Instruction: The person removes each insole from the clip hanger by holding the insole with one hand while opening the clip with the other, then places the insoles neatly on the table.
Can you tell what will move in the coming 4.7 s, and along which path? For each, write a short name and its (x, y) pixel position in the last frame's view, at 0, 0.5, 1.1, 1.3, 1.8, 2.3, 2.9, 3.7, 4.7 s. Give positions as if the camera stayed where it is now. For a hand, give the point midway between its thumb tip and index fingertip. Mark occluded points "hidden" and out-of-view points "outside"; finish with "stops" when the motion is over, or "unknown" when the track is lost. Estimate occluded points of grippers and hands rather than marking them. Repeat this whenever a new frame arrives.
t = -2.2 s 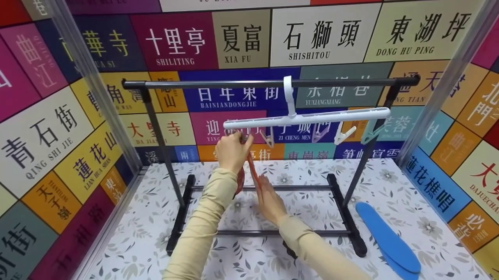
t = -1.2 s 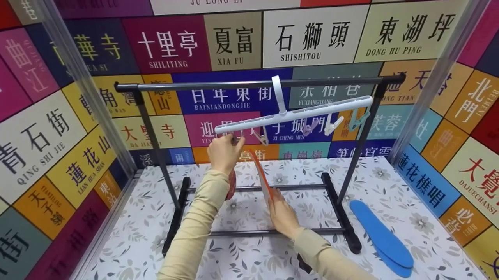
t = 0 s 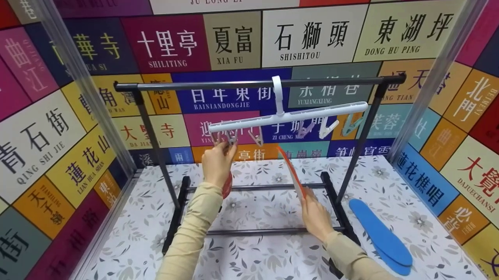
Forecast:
red patterned insole: (293, 174) (302, 179) (313, 186) (320, 189) (339, 198) (365, 209) (383, 211) (378, 220) (386, 230)
left hand: (239, 142) (242, 156) (245, 175) (248, 179) (250, 187) (252, 189) (257, 193) (258, 195) (252, 194)
right hand: (307, 194) (319, 192) (334, 196) (340, 199) (360, 210) (389, 220) (407, 223) (396, 230) (365, 215)

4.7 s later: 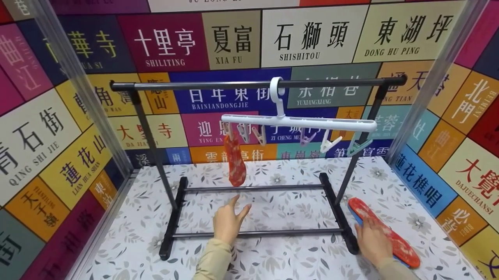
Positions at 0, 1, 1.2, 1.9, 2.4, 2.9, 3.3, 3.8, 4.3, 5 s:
red patterned insole: (235, 161) (235, 161) (235, 161) (235, 161) (235, 161) (229, 156) (223, 158) (222, 163) (220, 169) (226, 176)
left hand: (250, 196) (225, 178) (223, 172) (218, 158) (216, 153) (217, 152) (219, 149) (222, 142) (227, 144) (228, 144)
right hand: (364, 217) (310, 196) (299, 191) (272, 179) (255, 167) (245, 160) (240, 162) (234, 170) (228, 175) (237, 178)

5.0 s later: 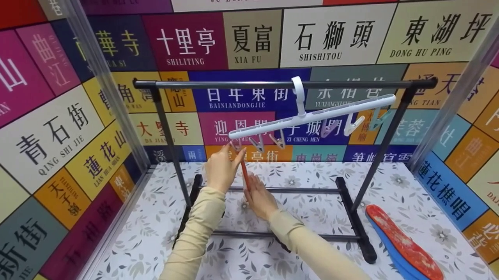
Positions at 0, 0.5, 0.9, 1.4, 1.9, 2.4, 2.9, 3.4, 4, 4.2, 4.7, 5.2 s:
red patterned insole: (246, 177) (246, 180) (247, 183) (245, 186) (249, 190) (269, 175) (278, 176) (293, 177) (330, 183) (337, 187) (357, 196) (387, 209)
white clip hanger: (309, 117) (309, 117) (309, 116) (308, 117) (306, 118) (302, 119) (296, 121) stops
left hand: (244, 144) (246, 148) (247, 147) (243, 147) (240, 144) (238, 141) (239, 144) (246, 166) (253, 182) (258, 188) (263, 199) (265, 210)
right hand: (252, 178) (254, 185) (254, 189) (255, 190) (264, 195) (285, 184) (293, 184) (312, 187) (344, 195) (353, 197) (375, 208) (406, 222)

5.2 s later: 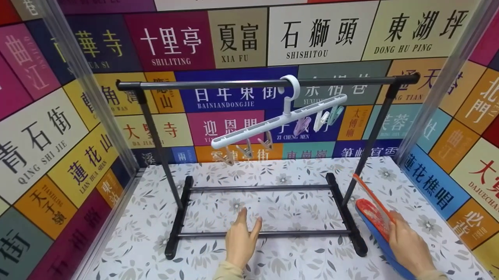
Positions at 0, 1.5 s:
red patterned insole: (376, 202) (385, 220)
left hand: (258, 209) (247, 217)
right hand: (394, 214) (402, 225)

